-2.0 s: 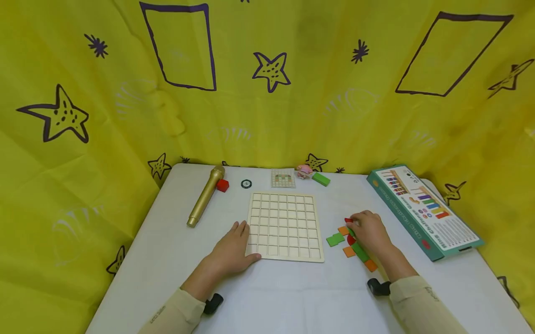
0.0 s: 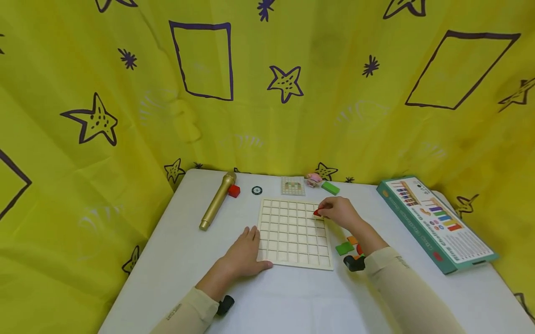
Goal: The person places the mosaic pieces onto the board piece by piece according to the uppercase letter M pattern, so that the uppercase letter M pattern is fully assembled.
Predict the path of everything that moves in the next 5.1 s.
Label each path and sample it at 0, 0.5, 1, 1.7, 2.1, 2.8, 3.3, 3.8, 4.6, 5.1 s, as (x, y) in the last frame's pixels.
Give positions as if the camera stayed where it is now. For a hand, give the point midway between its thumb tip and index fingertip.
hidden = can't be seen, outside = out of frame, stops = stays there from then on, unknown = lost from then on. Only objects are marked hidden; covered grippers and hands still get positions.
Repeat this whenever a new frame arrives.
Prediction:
red quarter-circle mosaic piece: (317, 212) (296, 212) (280, 215) (274, 219) stops
right hand: (322, 211) (301, 211) (284, 214) (278, 217) (279, 218) (292, 213) (323, 214) (350, 221) (367, 236) (368, 241)

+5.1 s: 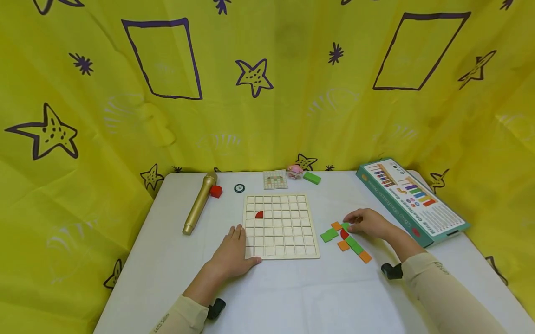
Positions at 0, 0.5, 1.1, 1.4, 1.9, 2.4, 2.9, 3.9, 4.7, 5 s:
green square mosaic piece: (346, 226) (347, 226) (344, 220) (339, 217) (327, 212) (316, 208) (302, 207) (279, 209) (269, 213) (268, 215)
right hand: (350, 227) (352, 227) (349, 219) (344, 215) (332, 209) (321, 206) (307, 205) (285, 207) (274, 211) (273, 213)

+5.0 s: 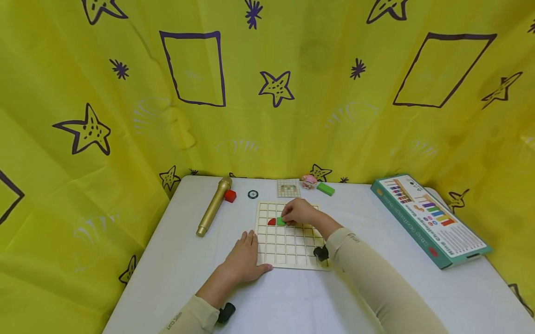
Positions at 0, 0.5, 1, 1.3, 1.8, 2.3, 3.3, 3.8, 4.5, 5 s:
right hand: (286, 220) (286, 222) (287, 220) (295, 219) (314, 218) (329, 221) (352, 235) (354, 239) stops

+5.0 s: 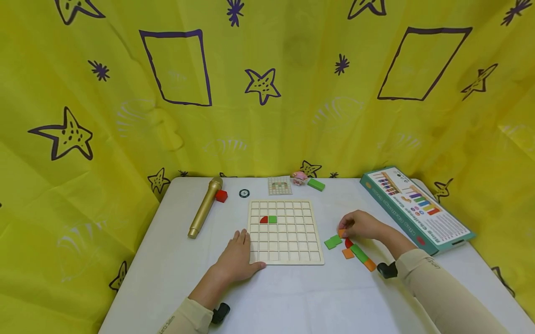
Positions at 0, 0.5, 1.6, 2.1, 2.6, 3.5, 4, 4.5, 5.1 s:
orange square mosaic piece: (343, 233) (339, 223) (320, 214) (309, 212) (299, 213) (286, 215) (283, 217) stops
right hand: (345, 234) (344, 223) (324, 212) (313, 210) (304, 211) (291, 212) (288, 214) (286, 217) (286, 219)

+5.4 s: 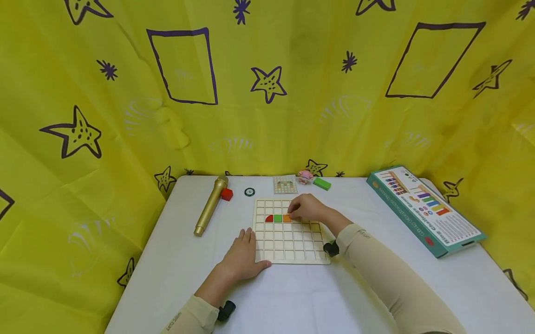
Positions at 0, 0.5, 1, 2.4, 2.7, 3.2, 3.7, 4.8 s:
right hand: (293, 216) (307, 213) (321, 218) (343, 235) (345, 238) (347, 240) (347, 240) (348, 232)

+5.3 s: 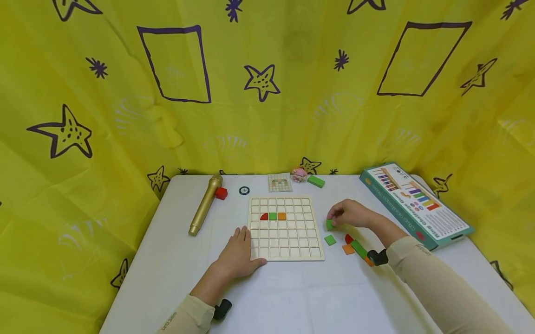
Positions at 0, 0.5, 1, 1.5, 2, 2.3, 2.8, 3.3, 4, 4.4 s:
green square mosaic piece: (329, 225) (322, 220) (316, 218) (310, 216) (304, 213) (300, 213) (295, 213) (291, 214) stops
right hand: (334, 223) (328, 218) (322, 215) (317, 213) (310, 210) (306, 210) (301, 209) (297, 211) (296, 215) (295, 216)

